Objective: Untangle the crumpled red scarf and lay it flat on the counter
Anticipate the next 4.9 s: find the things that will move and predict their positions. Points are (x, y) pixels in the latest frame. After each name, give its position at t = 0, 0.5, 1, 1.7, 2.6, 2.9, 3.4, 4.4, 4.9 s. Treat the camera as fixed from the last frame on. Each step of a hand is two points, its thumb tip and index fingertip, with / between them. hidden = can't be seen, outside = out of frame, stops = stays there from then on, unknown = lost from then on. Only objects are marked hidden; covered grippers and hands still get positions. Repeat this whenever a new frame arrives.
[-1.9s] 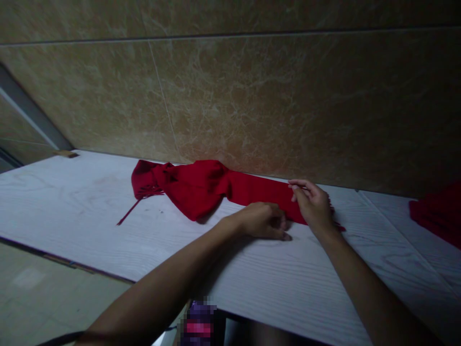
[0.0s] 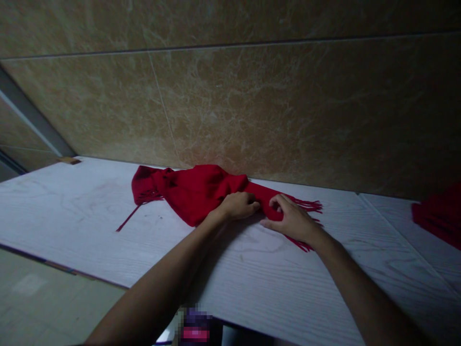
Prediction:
left hand: (258, 203)/(253, 208) (258, 203)/(253, 209) (269, 208)/(266, 211) (267, 207)/(266, 211) (272, 205)/(259, 212) (267, 205)/(266, 210) (266, 207)/(265, 212) (267, 210)/(265, 213) (266, 212)/(265, 214)
right hand: (263, 219)/(270, 209) (269, 206)/(264, 210) (272, 205)/(268, 210) (271, 204)/(269, 211) (272, 205)/(269, 211) (271, 205)/(269, 211) (271, 205)/(269, 212) (270, 206)/(268, 213) (270, 213)/(267, 215)

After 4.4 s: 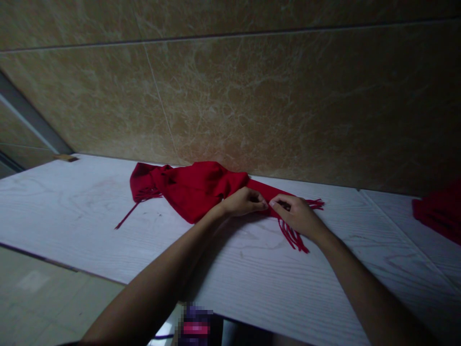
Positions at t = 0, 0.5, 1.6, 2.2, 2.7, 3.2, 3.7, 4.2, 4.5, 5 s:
left hand: (267, 207)/(265, 209) (266, 209)/(265, 211) (269, 211)/(268, 215) (267, 215)/(267, 219) (268, 216)/(266, 220) (268, 216)/(267, 219) (272, 214)/(266, 216) (270, 216)/(265, 217) (273, 216)/(265, 215) (274, 208)/(267, 208)
right hand: (271, 203)/(268, 209) (270, 210)/(267, 211) (278, 203)/(278, 211) (277, 204)/(277, 212) (276, 204)/(276, 212) (276, 205)/(277, 212) (273, 206)/(273, 211) (272, 207)/(271, 215) (274, 215)/(267, 213) (268, 214)/(266, 214)

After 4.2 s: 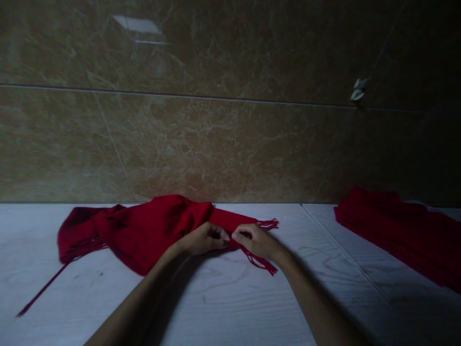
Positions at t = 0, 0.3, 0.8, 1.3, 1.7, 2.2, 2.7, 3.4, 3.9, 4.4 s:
red fringed scarf: (166, 223) (165, 223) (169, 221) (174, 221) (173, 222) (175, 224) (172, 225) (173, 228) (174, 226) (173, 224)
left hand: (230, 246)/(228, 247) (233, 245)/(228, 245) (233, 237)/(228, 237) (216, 232)/(224, 225) (209, 227)/(218, 211) (228, 226)/(229, 220) (210, 229)/(222, 212) (211, 219)/(223, 212) (208, 233)/(219, 214) (204, 221)/(214, 217)
right hand: (232, 236)/(232, 243) (236, 243)/(230, 243) (231, 242)/(229, 244) (239, 225)/(235, 228) (253, 212)/(249, 210) (247, 211)/(245, 211) (237, 225)/(235, 230) (247, 224)/(242, 225) (254, 221)/(250, 220) (254, 212)/(248, 208)

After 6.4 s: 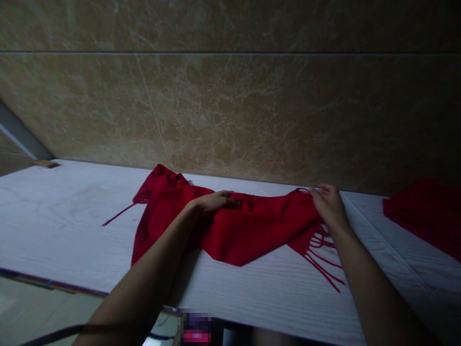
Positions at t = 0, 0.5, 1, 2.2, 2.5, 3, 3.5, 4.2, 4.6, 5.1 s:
red fringed scarf: (229, 229) (228, 224) (232, 228) (231, 224) (232, 224) (233, 225) (234, 222) (242, 218) (241, 215) (245, 217)
left hand: (245, 208)/(245, 204) (239, 195)/(238, 201) (244, 202)/(238, 205) (231, 201)/(237, 198) (233, 201)/(235, 201) (242, 190)/(229, 206) (215, 196)/(214, 198) (243, 192)/(236, 204) (235, 186)/(229, 197) (247, 194)/(238, 205)
right hand: (309, 188)/(315, 186) (247, 226)/(249, 199) (274, 243)/(270, 211) (277, 194)/(274, 192) (295, 188)/(293, 185) (262, 198)/(269, 182) (265, 212)/(274, 195) (272, 194)/(268, 196) (252, 232)/(255, 196) (266, 205)/(265, 195)

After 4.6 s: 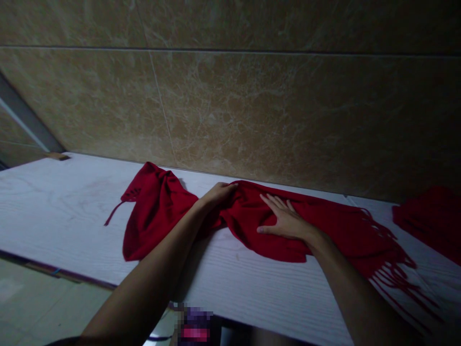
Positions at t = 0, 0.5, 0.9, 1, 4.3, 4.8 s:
red fringed scarf: (246, 215) (251, 217) (258, 232) (259, 232) (247, 209) (253, 209)
left hand: (241, 185)/(235, 196) (254, 194)/(244, 205) (268, 224)/(269, 216) (268, 224)/(269, 217) (245, 175)/(257, 187) (226, 173)/(235, 176)
right hand: (258, 233)/(261, 196) (272, 206)/(272, 196) (260, 217)/(260, 186) (260, 218)/(256, 194) (260, 207)/(251, 203) (270, 202)/(265, 206)

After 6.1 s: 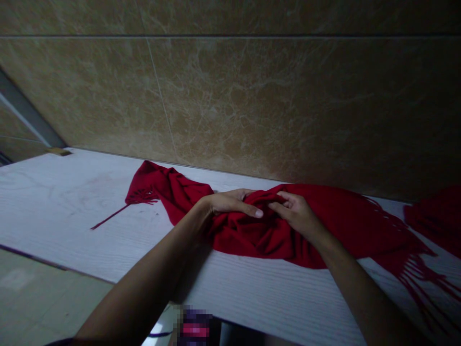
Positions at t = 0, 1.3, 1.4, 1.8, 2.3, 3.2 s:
red fringed scarf: (262, 227) (257, 204) (257, 207) (259, 209) (259, 202) (264, 232)
left hand: (265, 217)/(274, 208) (255, 198)/(255, 198) (258, 200)/(257, 199) (257, 200)/(250, 202) (242, 180)/(233, 187) (270, 207)/(271, 211)
right hand: (265, 204)/(266, 203) (265, 204)/(263, 193) (255, 215)/(252, 196) (267, 216)/(252, 203) (268, 222)/(260, 214) (262, 205)/(256, 203)

